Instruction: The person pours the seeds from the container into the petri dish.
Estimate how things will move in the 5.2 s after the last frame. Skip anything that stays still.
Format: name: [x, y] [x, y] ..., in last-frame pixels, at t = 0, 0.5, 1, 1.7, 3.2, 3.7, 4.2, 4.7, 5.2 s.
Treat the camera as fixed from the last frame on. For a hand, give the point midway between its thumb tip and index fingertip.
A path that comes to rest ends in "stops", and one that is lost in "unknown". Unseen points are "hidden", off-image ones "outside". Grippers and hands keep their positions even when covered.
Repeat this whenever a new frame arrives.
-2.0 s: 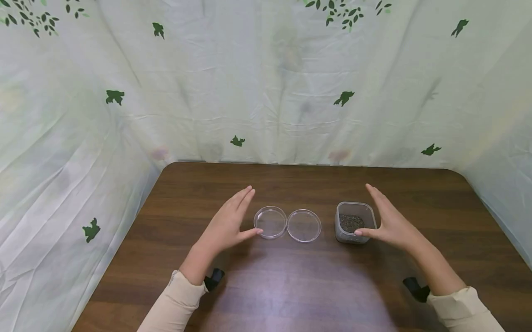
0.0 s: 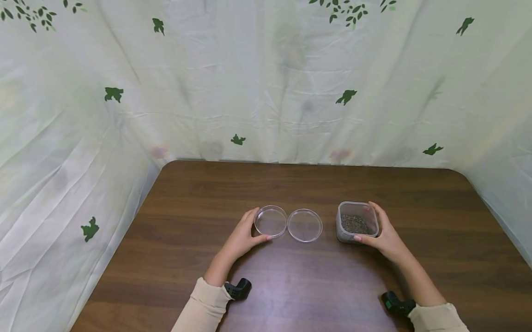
square clear plastic seed container: [357, 222] [357, 222] [355, 222] [344, 211] [297, 202] [292, 202] [289, 202] stops
right hand: [355, 218] [356, 219] [354, 218] [342, 209] [290, 201] [284, 202] [279, 203] [276, 204] [275, 204]

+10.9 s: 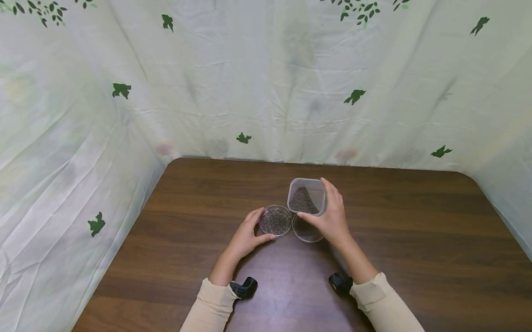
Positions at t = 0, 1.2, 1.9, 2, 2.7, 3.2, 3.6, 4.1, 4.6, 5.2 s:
square clear plastic seed container: [307, 197] [334, 199] [353, 203] [355, 204] [364, 207] [373, 208] stops
right hand: [302, 196] [331, 198] [351, 202] [352, 203] [362, 205] [372, 206] [373, 207] [375, 207] [381, 204] [361, 205]

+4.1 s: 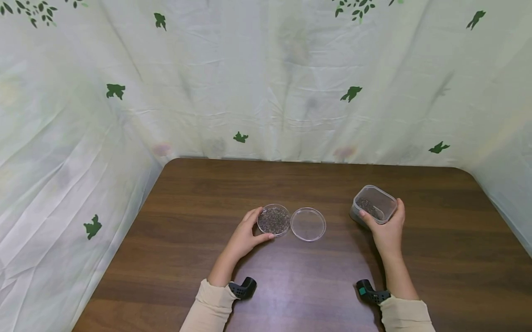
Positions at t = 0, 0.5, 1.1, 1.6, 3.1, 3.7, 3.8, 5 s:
right hand: [373, 205] [379, 202] [358, 203] [324, 213] [307, 226] [307, 224] [307, 223] [300, 217]

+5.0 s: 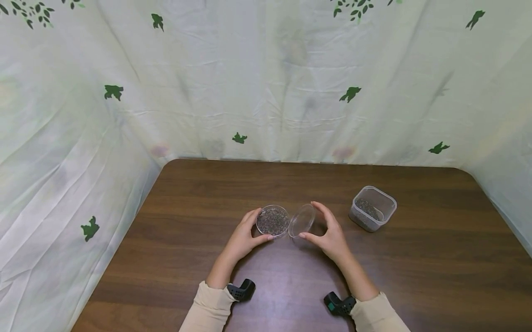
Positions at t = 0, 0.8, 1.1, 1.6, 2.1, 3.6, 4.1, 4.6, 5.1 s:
clear round petri dish lid: [302, 221] [296, 221] [295, 220] [293, 218] [291, 218] [278, 214] [275, 217] stops
right hand: [298, 218] [288, 217] [286, 215] [284, 214] [284, 213] [273, 217] [271, 219] stops

